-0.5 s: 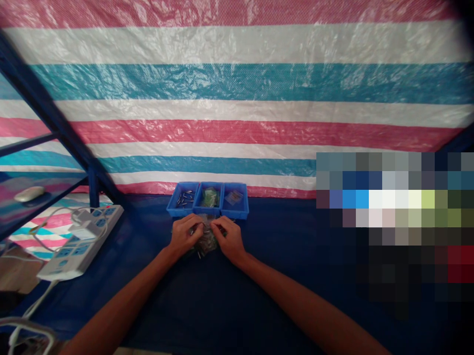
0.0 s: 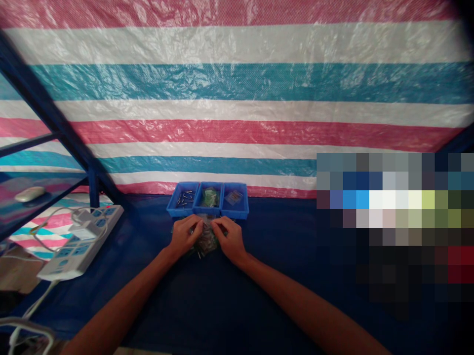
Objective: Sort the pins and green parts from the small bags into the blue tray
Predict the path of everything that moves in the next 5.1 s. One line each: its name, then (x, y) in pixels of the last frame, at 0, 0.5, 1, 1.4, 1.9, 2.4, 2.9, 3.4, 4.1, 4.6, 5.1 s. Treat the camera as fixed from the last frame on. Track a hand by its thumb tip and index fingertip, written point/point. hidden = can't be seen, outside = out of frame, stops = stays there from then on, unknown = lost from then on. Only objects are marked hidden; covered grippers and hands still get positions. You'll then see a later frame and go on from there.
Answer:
left hand: (203, 223)/(203, 227) (203, 223)/(203, 228) (202, 223)/(203, 228) (202, 223)/(203, 228) (205, 224)/(206, 221) (200, 220)/(200, 217) (200, 217)/(200, 215) (199, 221)/(207, 220) (204, 225)/(202, 229) (206, 223)/(210, 221) (204, 221)/(207, 220)
right hand: (215, 224)/(210, 228) (215, 224)/(210, 228) (215, 224)/(210, 227) (215, 224)/(210, 227) (216, 224)/(211, 226) (220, 221)/(212, 221) (213, 227)/(209, 222) (215, 224)/(213, 226) (219, 223)/(215, 217) (219, 222)/(215, 215) (216, 223)/(212, 224)

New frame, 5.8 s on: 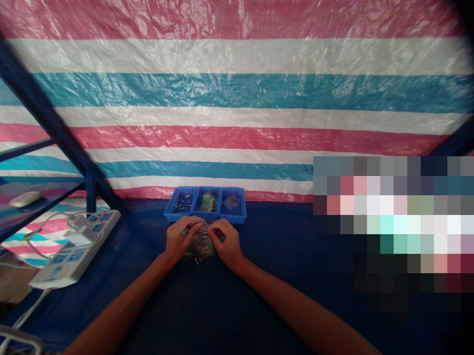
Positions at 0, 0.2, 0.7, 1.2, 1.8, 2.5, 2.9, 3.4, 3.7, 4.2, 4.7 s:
small clear plastic bag: (204, 228) (204, 228) (216, 213) hidden hidden hidden hidden hidden hidden hidden hidden
right hand: (212, 231)/(209, 234) (211, 231)/(208, 231) (220, 217)/(221, 215) (222, 223)/(219, 225) (220, 227)/(219, 227) (217, 224)/(216, 225) (216, 225)/(214, 228) (216, 225)/(215, 228) (217, 224)/(217, 219) (214, 227)/(212, 228) (219, 223)/(216, 231)

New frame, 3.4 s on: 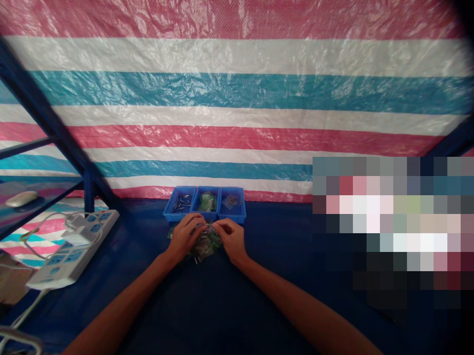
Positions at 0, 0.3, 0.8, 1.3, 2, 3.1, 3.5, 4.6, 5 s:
left hand: (205, 227)/(207, 225) (203, 225)/(206, 224) (200, 224)/(203, 226) (204, 228)/(206, 224) (200, 225)/(203, 227) (203, 227)/(203, 226) (200, 226)/(205, 221) (199, 223)/(199, 217) (199, 224)/(199, 216)

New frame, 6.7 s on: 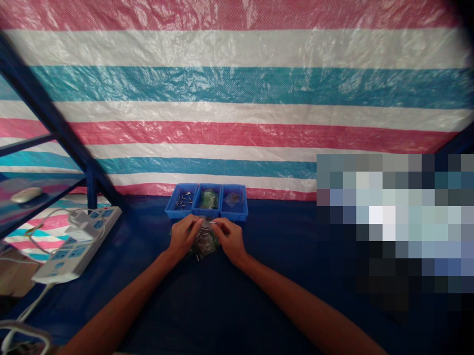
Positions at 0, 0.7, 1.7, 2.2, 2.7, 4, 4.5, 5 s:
left hand: (202, 222)/(202, 226) (200, 223)/(199, 231) (201, 221)/(206, 217) (200, 221)/(203, 215) (204, 224)/(204, 218) (196, 216)/(192, 220) (198, 220)/(192, 222) (198, 218)/(196, 218)
right hand: (214, 226)/(211, 225) (212, 231)/(211, 242) (216, 226)/(210, 233) (213, 229)/(207, 227) (218, 223)/(214, 225) (216, 225)/(211, 225) stops

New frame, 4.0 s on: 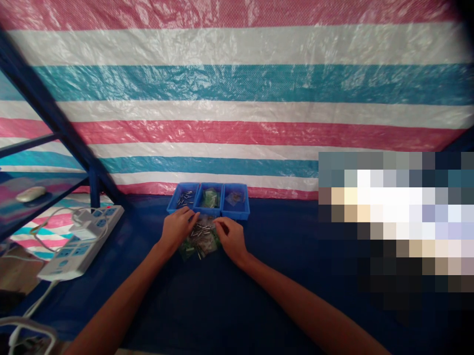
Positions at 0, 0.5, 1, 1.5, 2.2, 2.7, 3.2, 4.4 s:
left hand: (198, 215)/(194, 219) (200, 218)/(193, 221) (200, 217)/(198, 217) (201, 219)/(201, 220) (206, 223)/(206, 222) stops
right hand: (218, 223)/(213, 224) (216, 225)/(211, 225) (216, 226)/(210, 227) (216, 224)/(215, 214) (217, 224)/(213, 229) stops

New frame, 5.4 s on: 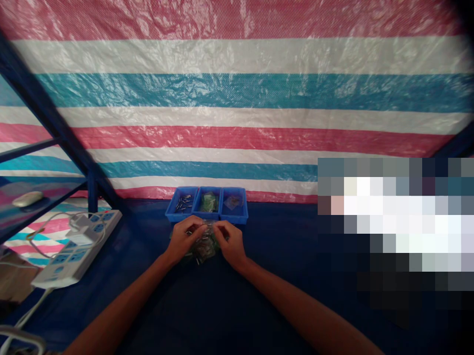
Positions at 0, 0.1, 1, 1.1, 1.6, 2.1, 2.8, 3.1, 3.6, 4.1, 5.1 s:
small clear plastic bag: (209, 230) (209, 230) (208, 229) (208, 230) (208, 225) (208, 225) (209, 230) (209, 227) (209, 227) (248, 193) hidden
left hand: (205, 228)/(204, 229) (205, 227)/(204, 229) (202, 224)/(206, 225) (204, 226)/(207, 224) (204, 226)/(205, 225) (204, 225)/(201, 214) (205, 227)/(207, 228) (205, 226)/(202, 215) (205, 225)/(205, 230) (196, 220)/(199, 225) (200, 224)/(201, 231)
right hand: (216, 229)/(213, 231) (215, 229)/(212, 232) (215, 229)/(213, 229) (216, 228)/(214, 229) (217, 228)/(215, 222) (218, 230)/(213, 219) (217, 229)/(213, 231) (221, 229)/(213, 222) (215, 231)/(214, 234) (222, 211)/(223, 212) (259, 197)/(257, 198)

